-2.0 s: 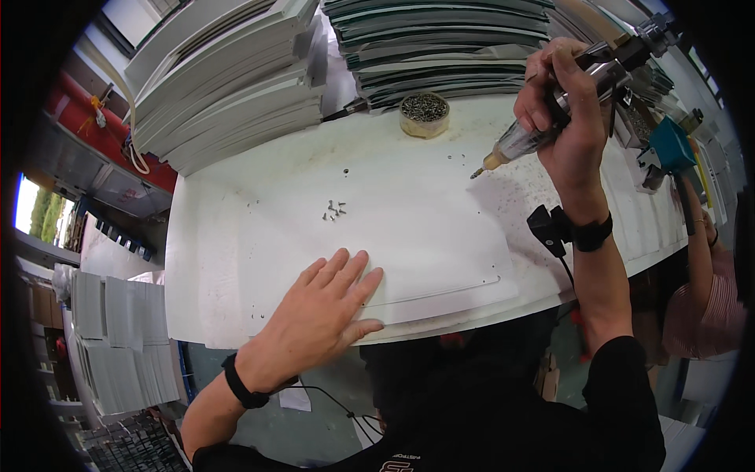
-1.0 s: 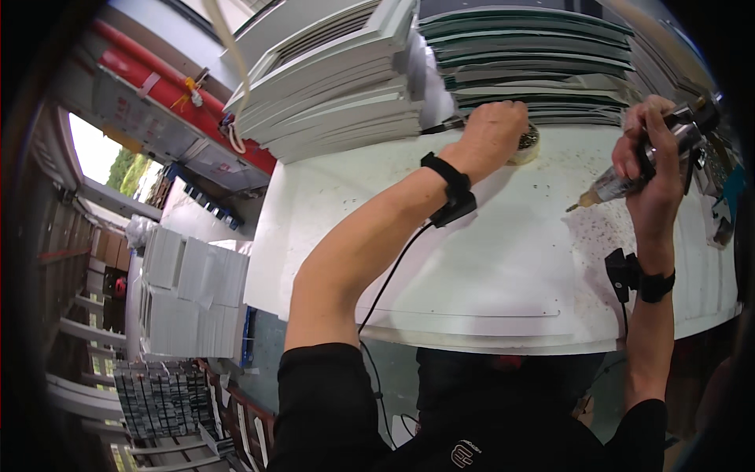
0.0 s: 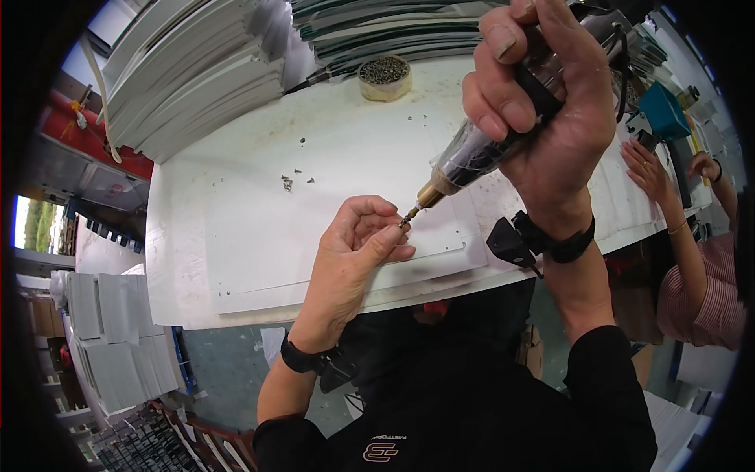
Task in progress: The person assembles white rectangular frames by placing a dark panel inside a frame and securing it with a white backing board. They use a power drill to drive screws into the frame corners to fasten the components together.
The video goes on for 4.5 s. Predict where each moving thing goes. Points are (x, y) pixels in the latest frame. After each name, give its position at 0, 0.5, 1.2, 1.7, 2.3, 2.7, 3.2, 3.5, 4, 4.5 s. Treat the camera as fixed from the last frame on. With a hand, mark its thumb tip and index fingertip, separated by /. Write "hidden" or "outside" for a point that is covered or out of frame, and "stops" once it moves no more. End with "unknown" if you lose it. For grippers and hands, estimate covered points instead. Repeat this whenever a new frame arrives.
silver pneumatic screwdriver: (531, 104) (532, 136) (512, 138) (550, 157) (557, 141) (555, 129) (555, 128) (561, 120) (555, 118) (565, 124)
small metal screw: (402, 223) (439, 239) (444, 245) stops
left hand: (397, 225)/(391, 207) (431, 248)/(425, 227) (420, 250)/(433, 224) (408, 249)/(408, 223) (312, 191)/(308, 186) (312, 188)/(314, 179) (307, 187)/(307, 178) (343, 200)/(336, 196) (411, 234)/(403, 220) (417, 229)/(411, 218)
right hand: (557, 6)/(526, 34) (497, 9)/(484, 68) (427, 173)/(444, 160) (525, 162)/(487, 135) (586, 49)/(553, 88) (582, 18)/(553, 54) (592, 48)/(556, 81) (603, 41)/(566, 63) (602, 37)/(568, 53) (607, 55)/(567, 61)

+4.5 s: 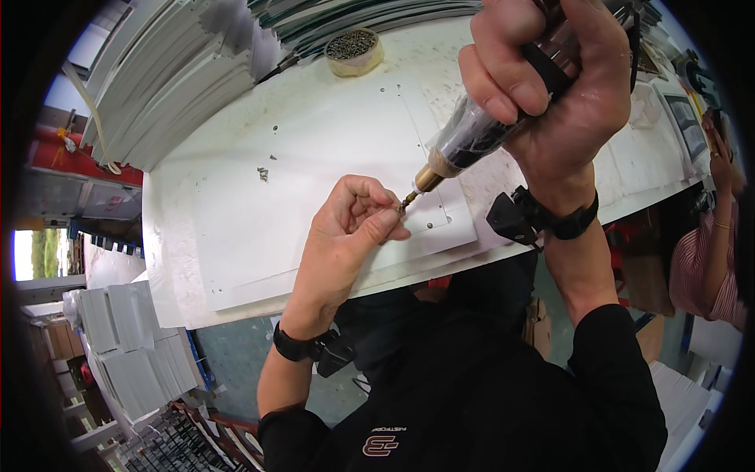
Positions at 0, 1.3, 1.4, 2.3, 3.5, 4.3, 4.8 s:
silver pneumatic screwdriver: (540, 73) (579, 78) (579, 78) (487, 87) (516, 75) (520, 60) (495, 48)
small metal screw: (401, 209) (421, 204) (421, 205) hidden (439, 208) stops
small metal screw: hidden hidden hidden hidden hidden (384, 198) (396, 184)
left hand: (394, 208)/(388, 197) (416, 205)/(406, 184) (415, 205)/(405, 184) (418, 209)/(423, 189) (260, 176)/(255, 174) (377, 199)/(370, 186) (389, 190)/(383, 173)

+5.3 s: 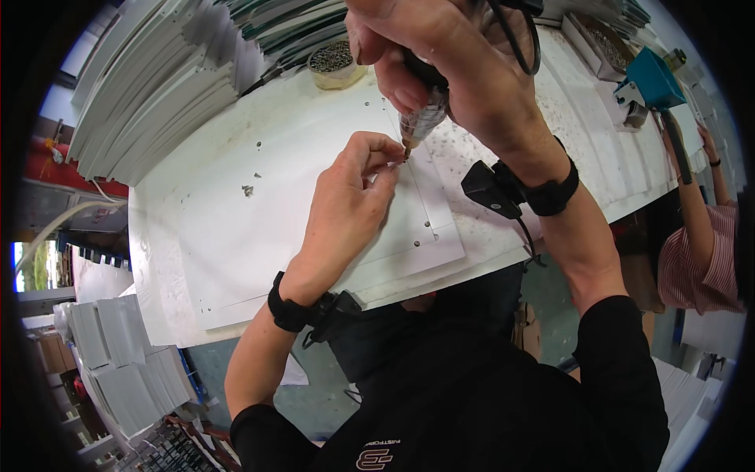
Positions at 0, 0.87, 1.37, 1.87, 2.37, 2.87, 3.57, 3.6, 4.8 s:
silver pneumatic screwdriver: (439, 53) (408, 44) (491, 68) (495, 71) (524, 71) (543, 74) (540, 75) (541, 75) (502, 54)
left hand: (391, 169)/(394, 151) (381, 170)/(385, 149) (254, 190)/(252, 182) (253, 176)/(252, 174) (317, 176)/(319, 170) (364, 191)/(357, 184) (368, 191)/(365, 181) (368, 190)/(365, 181) (376, 185)/(364, 163)
right hand: outside/(373, 19) (323, 63)/(351, 81) (509, 11)/(464, 19) (519, 8)/(486, 24) outside/(521, 13) (614, 10)/outside (619, 11)/outside (619, 13)/(566, 0) outside

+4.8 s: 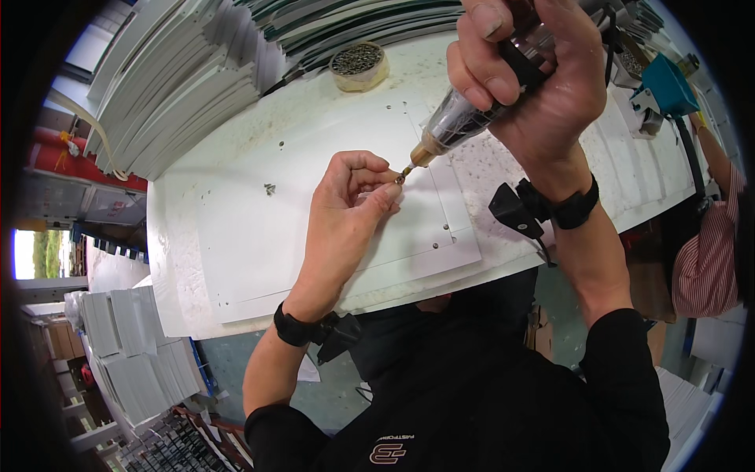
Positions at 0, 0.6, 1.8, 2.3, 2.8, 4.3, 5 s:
silver pneumatic screwdriver: (519, 65) (408, 10) (408, 15) (571, 80) (426, 187) (252, 250) (244, 244)
small metal screw: (399, 181) (403, 107) (402, 113) (402, 113) (402, 113) hidden hidden
left hand: (396, 187)/(385, 165) (391, 118)/(392, 100) (402, 199)/(416, 145) (457, 307)/(499, 278) (254, 201)/(252, 184) (284, 261)/(288, 255) (270, 261)/(277, 254)

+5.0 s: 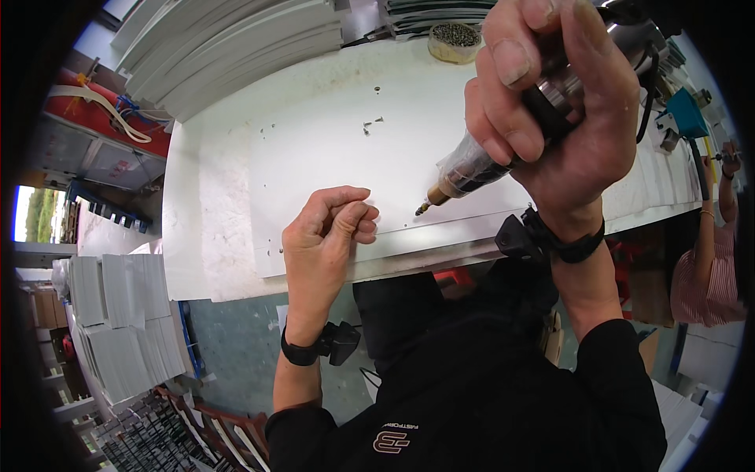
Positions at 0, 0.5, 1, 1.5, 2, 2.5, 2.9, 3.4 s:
silver pneumatic screwdriver: (546, 104) (543, 102) (541, 86) (538, 85) (462, 120) (449, 109) (407, 130) (537, 79)
small metal screw: hidden (382, 218) (385, 222) (384, 222) (404, 224) (406, 225) (410, 224) (415, 222)
left hand: (359, 201)/(364, 196) (371, 215)/(367, 211) (374, 224)/(367, 211) (375, 223)/(370, 211) (396, 233)/(395, 214) (395, 244)/(397, 220) (402, 258)/(396, 226) (412, 248)/(408, 223)
right hand: outside/(549, 37) (592, 6)/(534, 22) (593, 3)/outside outside (446, 5)/(410, 84) (338, 111)/(364, 148) (302, 210)/(342, 194) outside/(479, 21)

